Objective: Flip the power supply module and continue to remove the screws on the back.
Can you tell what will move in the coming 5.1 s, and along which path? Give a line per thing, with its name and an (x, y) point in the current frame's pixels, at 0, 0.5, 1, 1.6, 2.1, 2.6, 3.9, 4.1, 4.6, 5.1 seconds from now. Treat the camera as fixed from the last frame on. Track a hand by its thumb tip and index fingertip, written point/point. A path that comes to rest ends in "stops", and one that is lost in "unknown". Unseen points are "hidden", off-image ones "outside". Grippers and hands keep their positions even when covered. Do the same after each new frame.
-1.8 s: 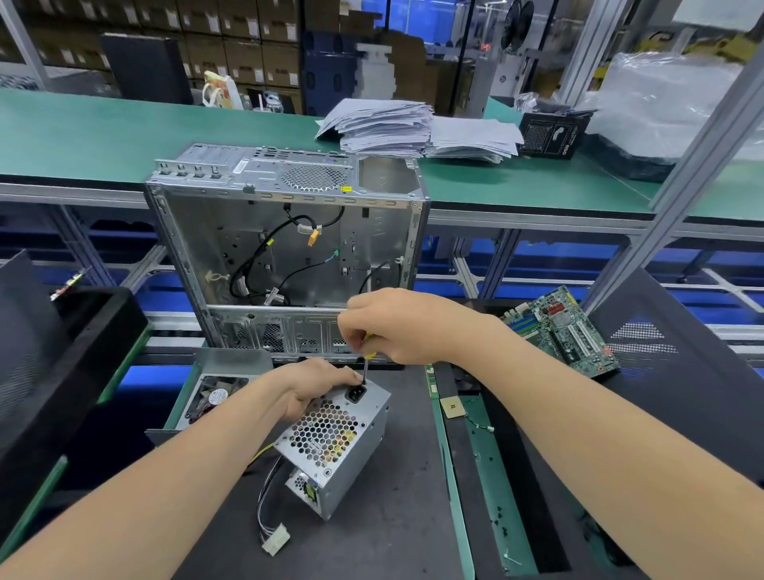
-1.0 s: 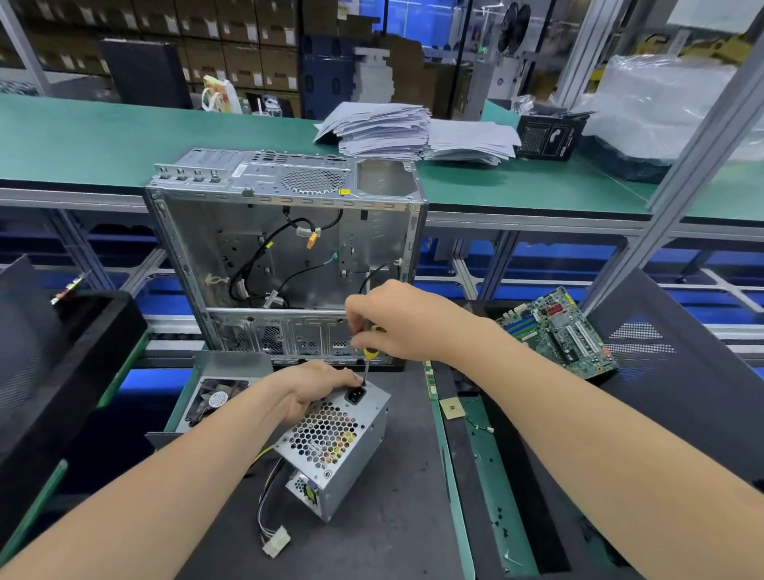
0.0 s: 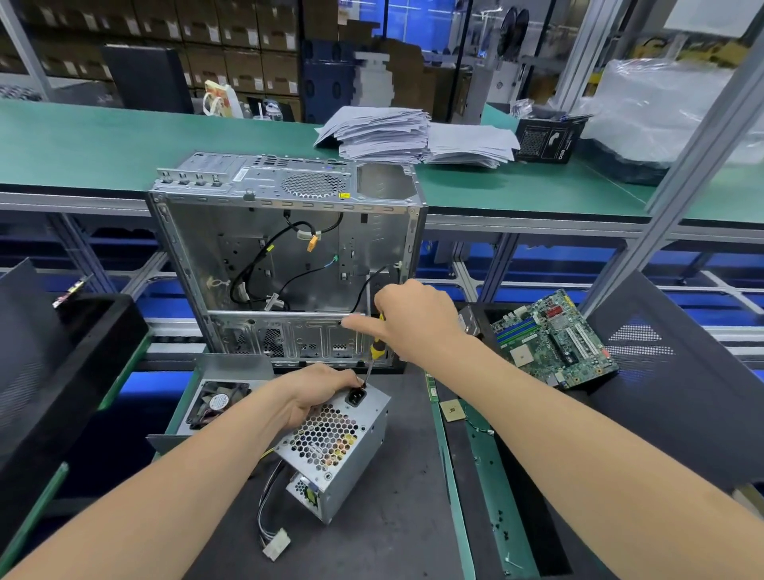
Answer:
yellow-handled screwdriver: (377, 350) (367, 352) (367, 351) (436, 335) (448, 467) (437, 483) (437, 483) (437, 483) (437, 483) (429, 442)
tiny screw: hidden hidden hidden hidden hidden hidden hidden hidden (426, 352) (402, 339)
left hand: (360, 383)/(357, 393) (359, 379)/(361, 393) (359, 383)/(364, 394) (350, 332)/(353, 340) (434, 409)/(450, 415) (422, 441)/(440, 446) (458, 434)/(475, 433) (462, 402)/(468, 395) (425, 357)/(425, 354) (377, 344)/(375, 343)
right hand: (341, 318)/(399, 323) (371, 349)/(362, 348) (364, 334)/(360, 333) (441, 328)/(463, 325) (443, 454)/(445, 453) (489, 445)/(490, 443) (490, 487)/(498, 480) (476, 407)/(481, 417) (428, 350)/(424, 361) (419, 444)/(426, 446)

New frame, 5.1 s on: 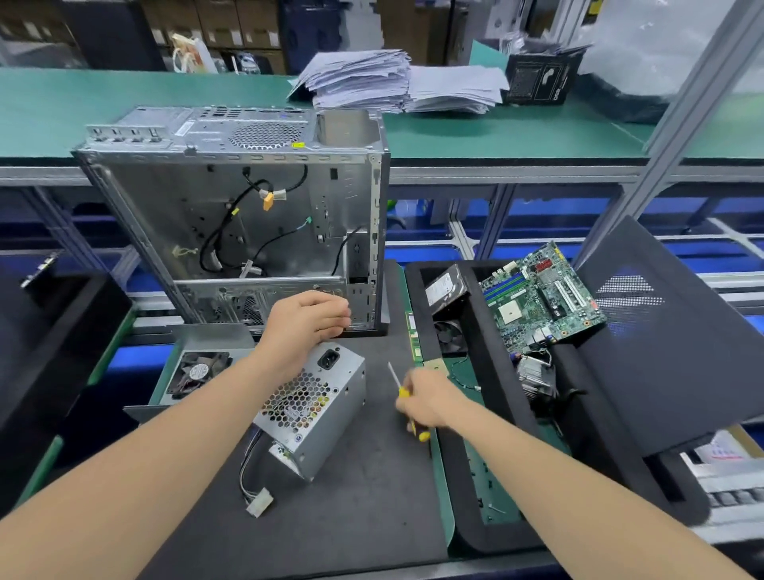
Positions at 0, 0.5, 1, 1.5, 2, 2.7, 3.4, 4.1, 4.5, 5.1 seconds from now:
yellow-handled screwdriver: (408, 401) (398, 316) (395, 310) (388, 310) (383, 310) (374, 332) (341, 335) (301, 342) (304, 334) (307, 333)
tiny screw: (373, 299) (350, 288) (349, 287) (342, 289) (338, 293) (334, 353) hidden hidden hidden hidden
left hand: (347, 306)/(346, 304) (347, 293)/(357, 291) (345, 292)/(353, 292) (339, 292)/(347, 292) (335, 294)/(345, 297) (322, 363)/(325, 371) (323, 366)/(329, 370) (315, 377)/(319, 372) stops
right hand: (400, 403)/(407, 404) (395, 323)/(384, 314) (393, 316)/(383, 308) (386, 315)/(375, 303) (380, 315)/(380, 312) (374, 331)/(365, 324) (342, 332)/(325, 332) (309, 327)/(300, 330) (277, 317)/(309, 307) (280, 304)/(322, 306)

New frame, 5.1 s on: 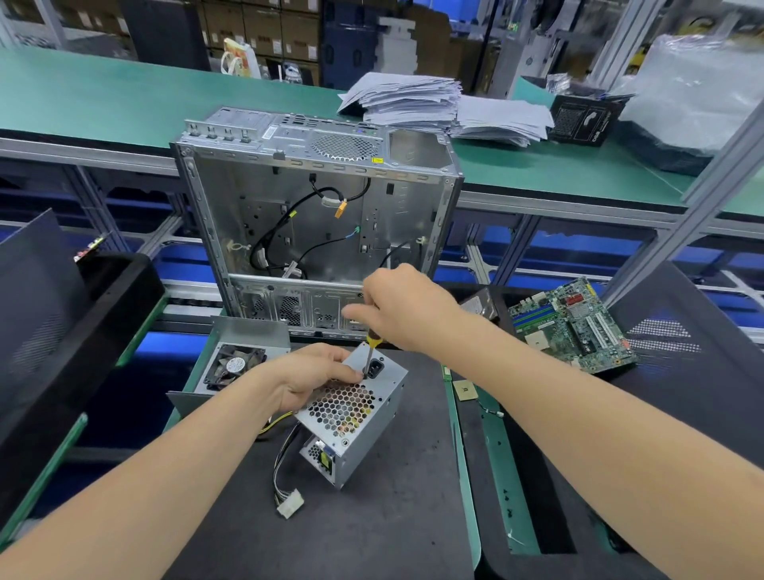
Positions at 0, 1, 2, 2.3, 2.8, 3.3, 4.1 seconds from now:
right hand: (344, 309)/(385, 315) (357, 331)/(368, 320) (367, 329)/(363, 326) (348, 319)/(380, 318) (375, 332)/(359, 335) (363, 339)/(370, 330) (355, 307)/(390, 318)

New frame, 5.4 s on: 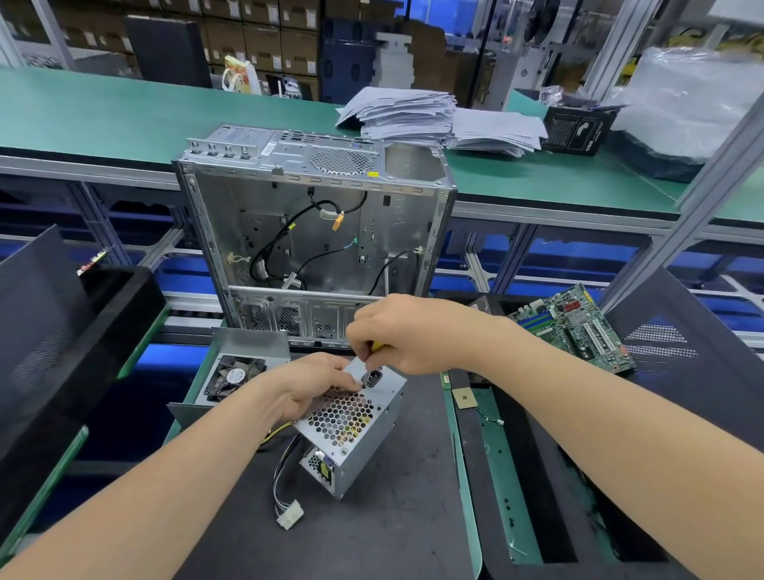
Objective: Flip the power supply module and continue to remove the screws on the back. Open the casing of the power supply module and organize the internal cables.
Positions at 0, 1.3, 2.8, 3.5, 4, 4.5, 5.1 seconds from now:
gray metal power supply module: (350, 425) (387, 457) (376, 452) (383, 459) (380, 459) (375, 454) (364, 439)
yellow-handled screwdriver: (376, 348) (471, 349) (414, 387) (438, 392) (431, 385) (420, 370) (433, 377)
left hand: (359, 389)/(363, 385) (420, 447)/(413, 426) (351, 368)/(345, 370) (397, 349)/(397, 356) (395, 379)/(409, 348) (393, 394)/(373, 371) (389, 382)/(351, 350)
right hand: (369, 362)/(370, 357) (440, 348)/(445, 342) (411, 397)/(409, 383) (435, 401)/(436, 393) (421, 405)/(422, 395) (418, 404)/(402, 393) (422, 391)/(425, 401)

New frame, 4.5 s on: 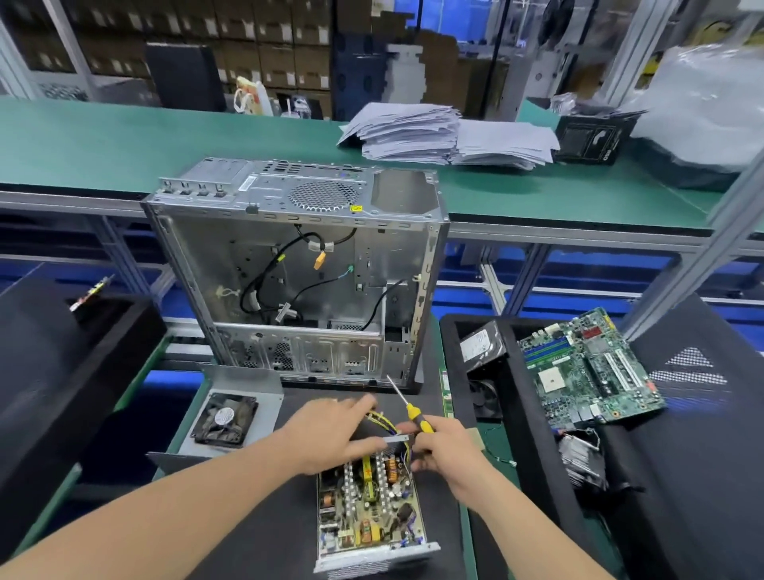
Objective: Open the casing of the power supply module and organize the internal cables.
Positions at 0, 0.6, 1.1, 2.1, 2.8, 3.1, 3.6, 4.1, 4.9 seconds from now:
gray metal power supply module: (370, 506) (358, 489) (362, 476) (357, 468) stops
yellow-handled screwdriver: (417, 416) (433, 423) (426, 445) (412, 470) stops
small black cooling fan: hidden hidden hidden (220, 417) (252, 381) (313, 407) (324, 491) (325, 497) (332, 498)
left hand: (386, 444)/(368, 413) (382, 428)/(345, 389) (363, 421)/(363, 396) (258, 421)/(212, 392) (292, 353)/(292, 366) (337, 368)/(331, 381) (343, 457)/(337, 454) (346, 479)/(347, 476) (343, 487)/(345, 478)
right hand: (417, 452)/(399, 438) (422, 434)/(426, 446) (414, 447)/(428, 440) (267, 432)/(259, 430) (300, 400)/(287, 433) (375, 386)/(377, 420) (390, 462)/(391, 477) (398, 469)/(404, 476) (392, 476)/(399, 480)

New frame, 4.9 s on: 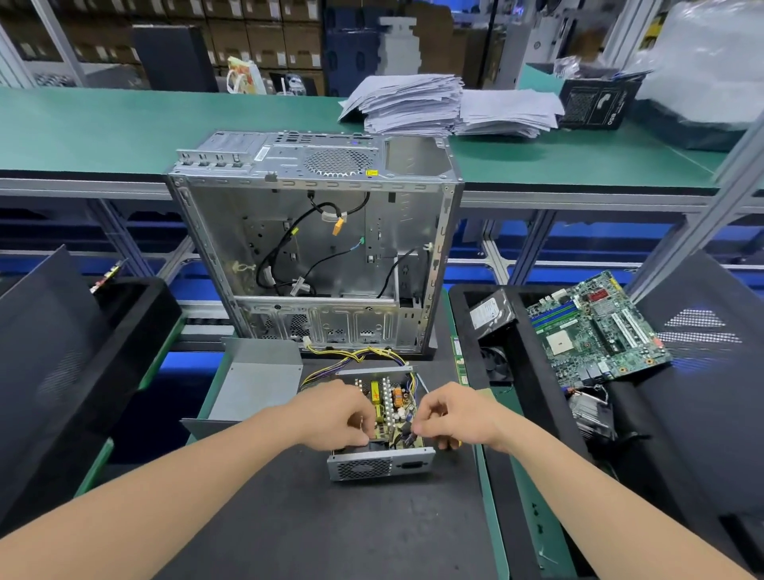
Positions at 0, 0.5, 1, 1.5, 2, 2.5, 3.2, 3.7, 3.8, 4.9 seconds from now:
left hand: (370, 442)/(370, 434) (400, 440)/(372, 441) (397, 412)/(403, 402) (407, 409)/(406, 414) (402, 410)/(398, 420) (409, 408)/(401, 418) (407, 415)/(403, 424) (396, 424)/(407, 431) stops
right hand: (415, 431)/(421, 434) (435, 436)/(432, 433) (425, 436)/(420, 430) (423, 425)/(422, 420) (426, 411)/(419, 402) (429, 422)/(423, 413) (432, 428)/(427, 427) (420, 440)/(424, 440) (420, 441)/(424, 441) (421, 448)/(425, 449)

